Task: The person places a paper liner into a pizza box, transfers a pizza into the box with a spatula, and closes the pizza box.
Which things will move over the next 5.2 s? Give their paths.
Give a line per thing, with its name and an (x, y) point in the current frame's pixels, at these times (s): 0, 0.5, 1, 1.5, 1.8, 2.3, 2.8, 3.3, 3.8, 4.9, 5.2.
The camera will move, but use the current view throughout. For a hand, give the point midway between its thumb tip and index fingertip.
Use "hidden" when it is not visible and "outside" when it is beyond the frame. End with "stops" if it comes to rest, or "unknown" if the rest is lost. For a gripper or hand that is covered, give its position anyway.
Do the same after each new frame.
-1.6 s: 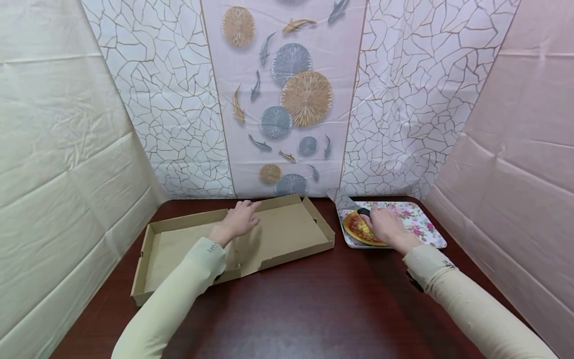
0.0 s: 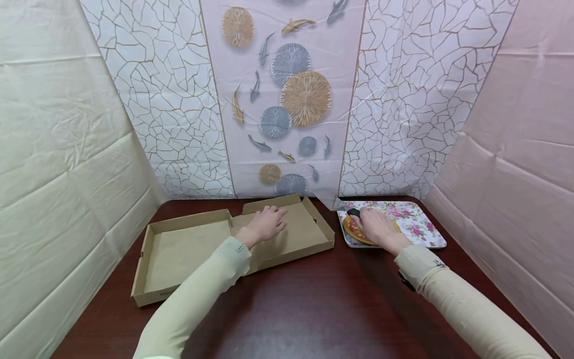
metal spatula with black handle: (348, 210) (343, 211) (341, 210) (337, 210) (336, 211) (334, 212) (332, 212) (329, 212) (328, 212) (324, 213) (323, 211)
left hand: (294, 214) (299, 215) (302, 217) (308, 218) (313, 218) (315, 218) (317, 218) (321, 216) (321, 219) (323, 215) (322, 211)
right hand: (363, 219) (359, 220) (355, 219) (352, 218) (350, 217) (349, 218) (346, 219) (343, 219) (341, 219) stops

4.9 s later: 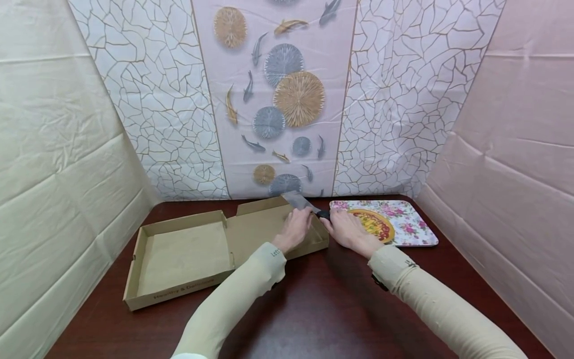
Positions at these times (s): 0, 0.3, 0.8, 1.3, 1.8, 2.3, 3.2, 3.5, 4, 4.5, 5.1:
metal spatula with black handle: (318, 212) (317, 211) (318, 210) (318, 210) (319, 211) (318, 210) (317, 211) (321, 212) (328, 211) (334, 209) (342, 211)
left hand: (317, 215) (317, 211) (313, 210) (318, 211) (319, 209) (320, 208) (319, 209) (309, 211) (296, 209) stops
right hand: (332, 219) (331, 220) (332, 219) (333, 218) (332, 218) (331, 221) (326, 222) (329, 223) (336, 223) (344, 221) (350, 223)

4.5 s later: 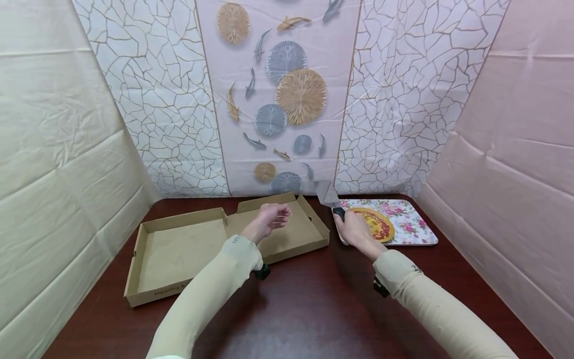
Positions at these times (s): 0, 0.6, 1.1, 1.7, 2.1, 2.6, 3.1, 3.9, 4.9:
metal spatula with black handle: (335, 207) (343, 210) (350, 209) (360, 209) (367, 211) (376, 212) (386, 214) (397, 216) (414, 223)
right hand: (345, 220) (351, 222) (359, 221) (370, 220) (378, 222) (387, 222) (394, 225) (405, 226) (421, 233)

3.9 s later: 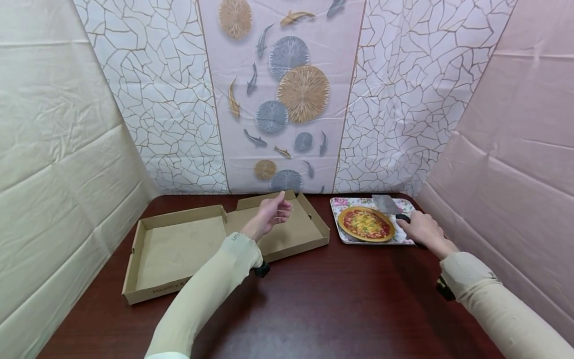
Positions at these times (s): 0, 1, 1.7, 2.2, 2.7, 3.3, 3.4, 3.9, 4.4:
metal spatula with black handle: (398, 215) (415, 223) (421, 229) (421, 233) (425, 236) (428, 237) stops
left hand: (293, 198) (291, 196) (291, 195) (291, 196) (294, 196) (338, 232) (346, 237) (348, 251) (349, 250)
right hand: (406, 225) (422, 233) (431, 237) (431, 242) (435, 245) (440, 247) stops

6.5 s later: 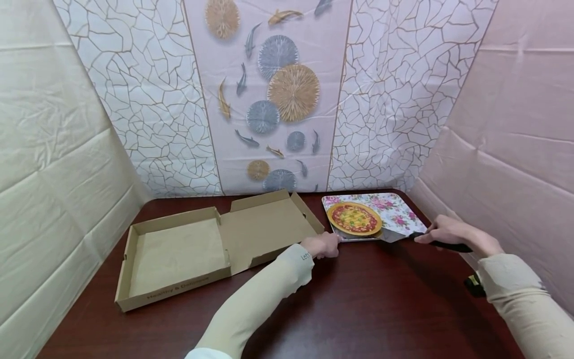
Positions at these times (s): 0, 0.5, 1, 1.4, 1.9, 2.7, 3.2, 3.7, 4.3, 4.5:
metal spatula with black handle: (412, 235) (411, 236) (411, 236) (411, 237) (408, 235) (405, 234) (402, 234) (400, 233) (394, 231) (392, 232)
right hand: (426, 243) (427, 243) (428, 244) (427, 244) (425, 242) (422, 240) (417, 240) (415, 239) (408, 239) (407, 237)

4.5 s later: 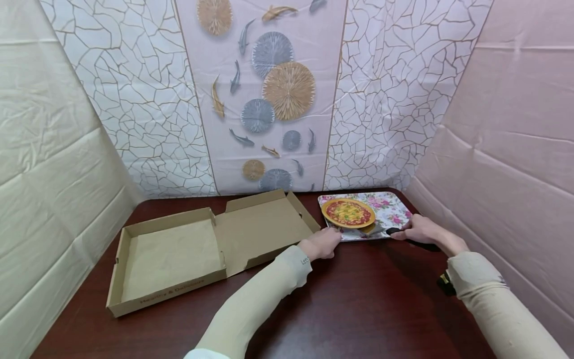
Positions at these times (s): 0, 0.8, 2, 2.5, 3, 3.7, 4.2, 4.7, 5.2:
metal spatula with black handle: (388, 231) (385, 230) (379, 228) (377, 227) (375, 226) (372, 226) stops
right hand: (404, 237) (400, 236) (395, 232) (393, 231) (389, 233) (388, 232) (386, 232) stops

